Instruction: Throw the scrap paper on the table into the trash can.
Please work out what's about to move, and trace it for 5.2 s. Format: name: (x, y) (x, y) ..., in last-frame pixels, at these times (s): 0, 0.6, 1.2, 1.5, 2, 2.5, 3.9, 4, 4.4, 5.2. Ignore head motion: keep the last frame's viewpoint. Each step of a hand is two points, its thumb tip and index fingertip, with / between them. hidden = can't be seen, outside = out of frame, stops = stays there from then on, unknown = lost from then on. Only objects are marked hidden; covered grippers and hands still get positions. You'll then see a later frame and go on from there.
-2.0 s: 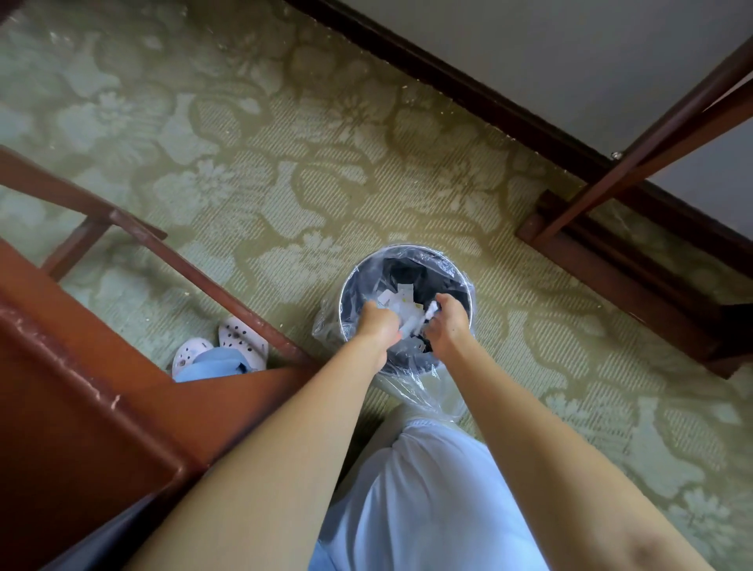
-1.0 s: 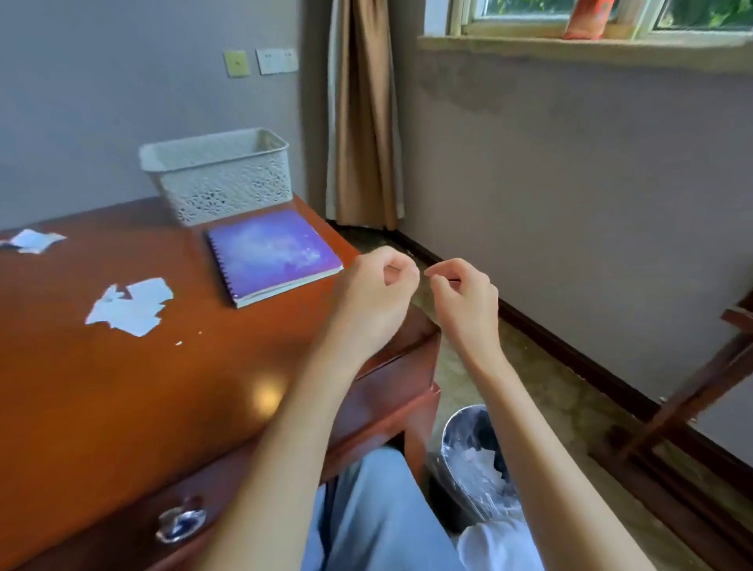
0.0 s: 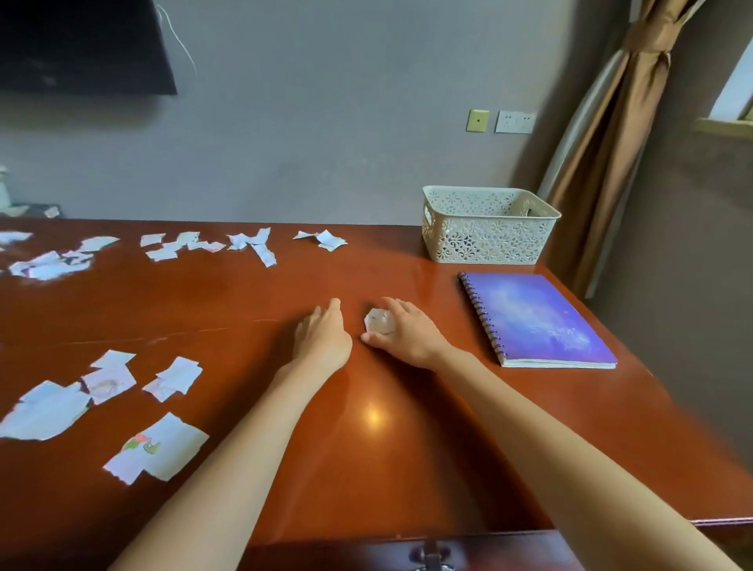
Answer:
bunch of white paper scraps: (379, 321) (236, 374) (261, 357) (328, 349) (317, 354) (351, 356) (317, 349) (317, 347) (340, 336) outside
bunch of white paper scraps: (61, 400) (15, 425) (215, 362) (305, 346) (287, 353) (304, 358) (285, 322) (284, 323) (293, 317) (629, 370)
left hand: (329, 326)/(330, 292) (136, 381)/(94, 362) (207, 361)/(210, 341) (291, 347)/(297, 333) (237, 328)/(218, 318) (309, 344)/(288, 303) (280, 326)/(267, 304) (281, 327)/(267, 307) (292, 322)/(277, 306) (653, 380)/(666, 402)
right hand: (360, 334)/(380, 299) (236, 373)/(241, 348) (275, 354)/(276, 337) (345, 339)/(337, 325) (332, 332)/(328, 318) (348, 330)/(366, 310) (299, 357)/(328, 325) (312, 340)/(331, 322) (351, 324)/(351, 311) (712, 370)/(706, 403)

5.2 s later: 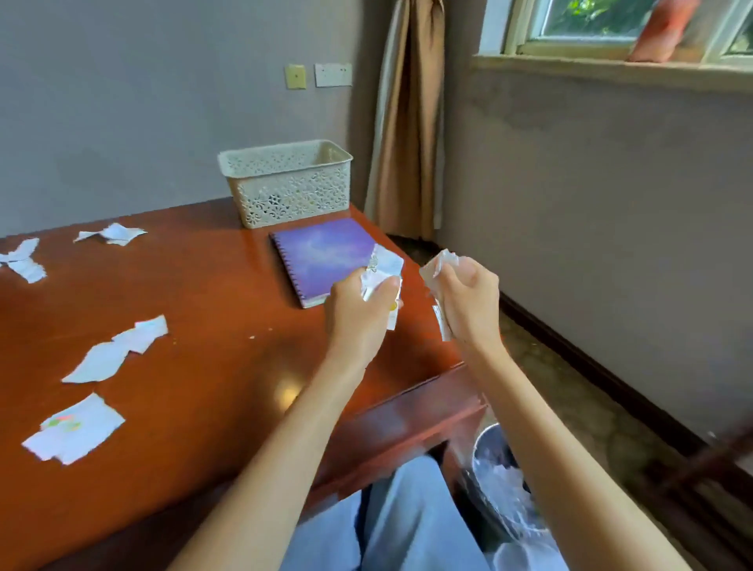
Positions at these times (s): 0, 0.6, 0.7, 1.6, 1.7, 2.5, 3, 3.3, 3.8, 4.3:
bunch of white paper scraps: (440, 286) (588, 442) (578, 451) (549, 488) (547, 486) hidden hidden hidden hidden hidden
bunch of white paper scraps: (382, 277) (549, 426) (541, 431) (509, 465) (513, 460) hidden hidden hidden hidden hidden
paper scrap with colorful print: (74, 429) (74, 429) (74, 429) (74, 429) (74, 429) (74, 429) (74, 429) (74, 429) (85, 416) (74, 412)
white paper scraps: (112, 353) (112, 353) (112, 353) (112, 353) (112, 353) (112, 353) (112, 353) (112, 353) (117, 353) (136, 351)
left hand: (394, 279)/(396, 293) (561, 430)/(564, 436) (552, 435)/(552, 442) (515, 450)/(518, 451) (518, 441)/(531, 446) (566, 318)/(569, 325) (262, 310)/(268, 302) (123, 405)/(64, 375) (99, 410)/(58, 396) (79, 396)/(55, 389)
right hand: (437, 258)/(433, 284) (592, 432)/(589, 448) (580, 445)/(587, 456) (543, 492)/(545, 485) (550, 493)/(540, 482) (600, 350)/(584, 339) (337, 320)/(323, 308) (167, 367)/(154, 354) (94, 357)/(138, 319) (123, 364)/(149, 329)

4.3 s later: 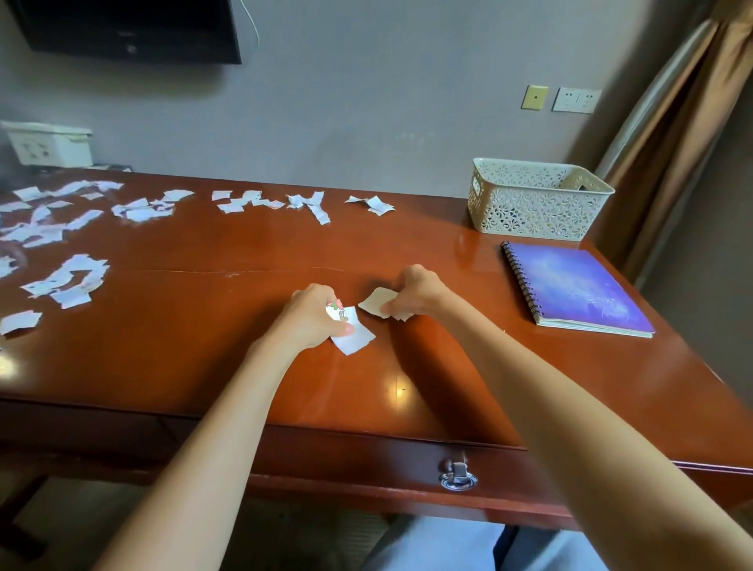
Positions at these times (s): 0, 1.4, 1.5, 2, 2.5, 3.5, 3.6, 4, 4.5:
paper scrap with colorful print: (349, 330) (325, 214) (325, 218) (338, 248) (359, 294) (381, 286) (384, 269) (458, 210) (735, 247)
white paper scraps: (384, 303) (367, 222) (366, 223) (387, 273) (419, 321) stops
bunch of white paper scraps: (373, 204) (373, 204) (357, 208) (375, 255) (417, 293) (419, 291) (427, 287) (499, 254) (731, 321)
bunch of white paper strips: (308, 205) (308, 205) (315, 203) (347, 239) (371, 283) (377, 272) (376, 260) (436, 204) (694, 228)
left hand: (354, 320)/(340, 308) (335, 213)/(312, 188) (335, 212)/(317, 195) (350, 239)/(352, 235) (377, 291)/(352, 259) (376, 270)/(369, 275) (377, 258)/(372, 264) (447, 213)/(441, 207) (705, 253)/(704, 232)
right hand: (379, 309)/(396, 289) (357, 202)/(358, 192) (353, 208)/(351, 199) (383, 247)/(375, 237) (412, 282)/(432, 259) (445, 285)/(434, 291) (448, 280)/(443, 284) (508, 249)/(503, 247) (735, 322)/(725, 310)

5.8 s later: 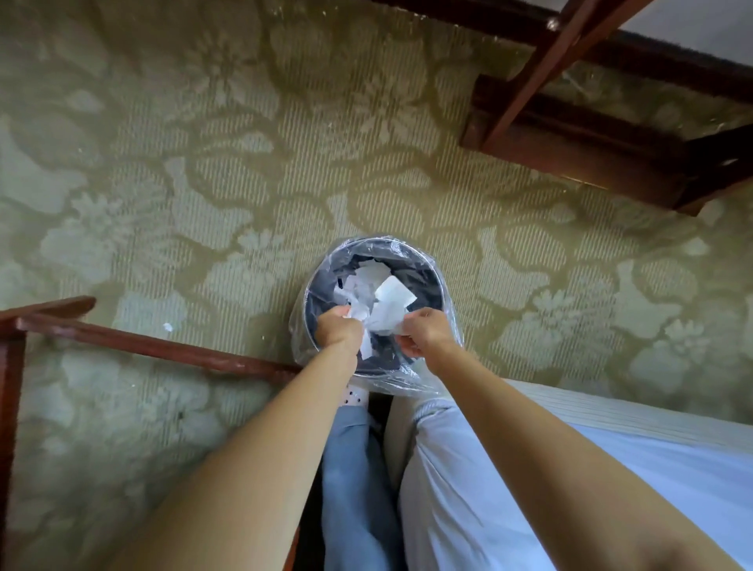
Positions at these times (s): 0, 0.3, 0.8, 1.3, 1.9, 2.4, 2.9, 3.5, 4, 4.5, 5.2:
paper scrap with colorful print: (359, 330) (357, 314) hidden hidden hidden hidden hidden hidden hidden hidden hidden
bunch of white paper scraps: (392, 301) (369, 287) hidden hidden hidden hidden hidden hidden hidden hidden hidden
left hand: (356, 327)/(354, 311) (350, 327)/(349, 306) (310, 339)/(333, 327) unknown
right hand: (409, 332)/(407, 327) (395, 324)/(403, 307) (387, 329)/(380, 332) unknown

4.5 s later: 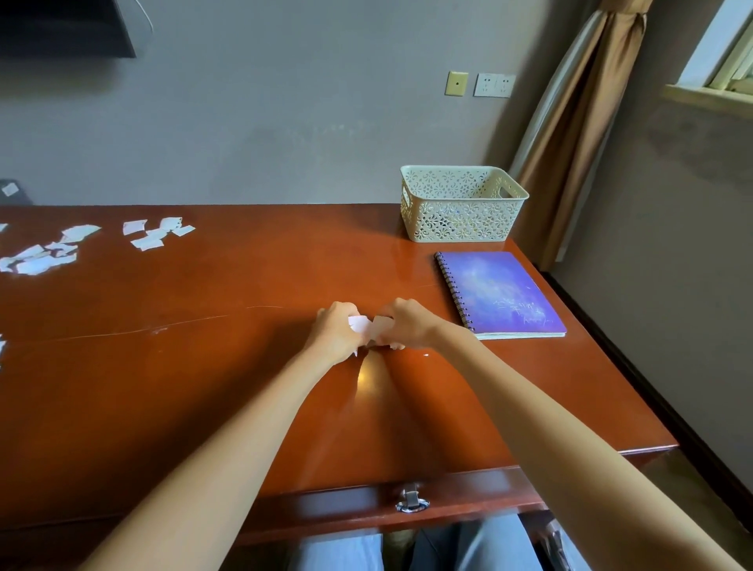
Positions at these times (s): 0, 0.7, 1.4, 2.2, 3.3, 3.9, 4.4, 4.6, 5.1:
white paper scraps: (381, 330) (731, 453) outside hidden hidden hidden hidden hidden hidden
small pale pink paper scrap: (359, 325) (704, 431) (654, 554) hidden hidden hidden hidden hidden hidden
left hand: (363, 329)/(360, 328) (698, 431)/(701, 439) (644, 552)/(644, 558) (663, 514)/(686, 524) (213, 324)/(221, 322) outside outside outside outside
right hand: (377, 338)/(381, 341) (712, 445)/(718, 474) outside (695, 559)/(691, 560) (291, 348)/(290, 350) (18, 337)/(9, 324) outside outside outside

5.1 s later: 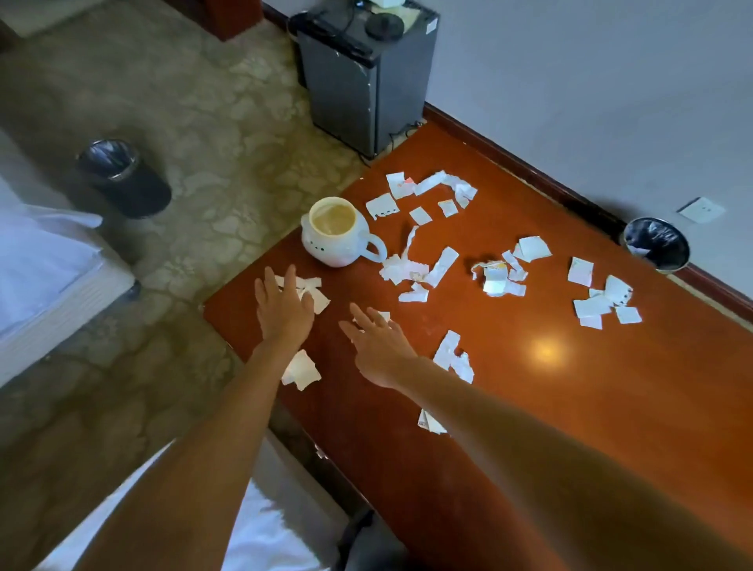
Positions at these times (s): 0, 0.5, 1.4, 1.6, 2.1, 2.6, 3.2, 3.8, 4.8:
cluster of torn paper scraps: (451, 367) (449, 375) (507, 418) (509, 414) (520, 445) stops
cluster of torn paper scraps: (376, 318) (430, 343) (582, 417) stops
cluster of torn paper strips: (304, 292) (358, 330) (454, 380) (450, 374) (492, 402) (492, 402) (492, 402) hidden hidden
square white paper scrap: (301, 370) (301, 370) (314, 368) (396, 394) (471, 430) stops
cluster of torn paper strips: (416, 268) (416, 268) (416, 268) (416, 268) (416, 268) (431, 277) (462, 329) stops
cluster of torn paper scraps: (500, 276) (500, 276) (500, 276) (500, 276) (500, 276) (508, 285) (518, 349) (518, 349) hidden
cluster of torn paper scraps: (421, 192) (421, 192) (421, 192) (421, 192) (421, 192) (421, 192) (421, 192) (423, 194) (538, 370)
left hand: (303, 291)/(286, 264) (374, 351)/(369, 323) (329, 376)/(310, 350) (402, 400)/(394, 369) (447, 304)/(440, 273) (447, 297)/(442, 273) (435, 216)/(427, 186) (419, 208)/(419, 190) (529, 329)/(553, 301)
right hand: (361, 346)/(339, 313) (417, 375)/(402, 340) (413, 406)/(403, 367) (456, 422)/(449, 379) (503, 345)/(500, 311) (488, 306)/(482, 279) (485, 252)/(478, 215) (438, 207)/(430, 186) (598, 351)/(585, 328)

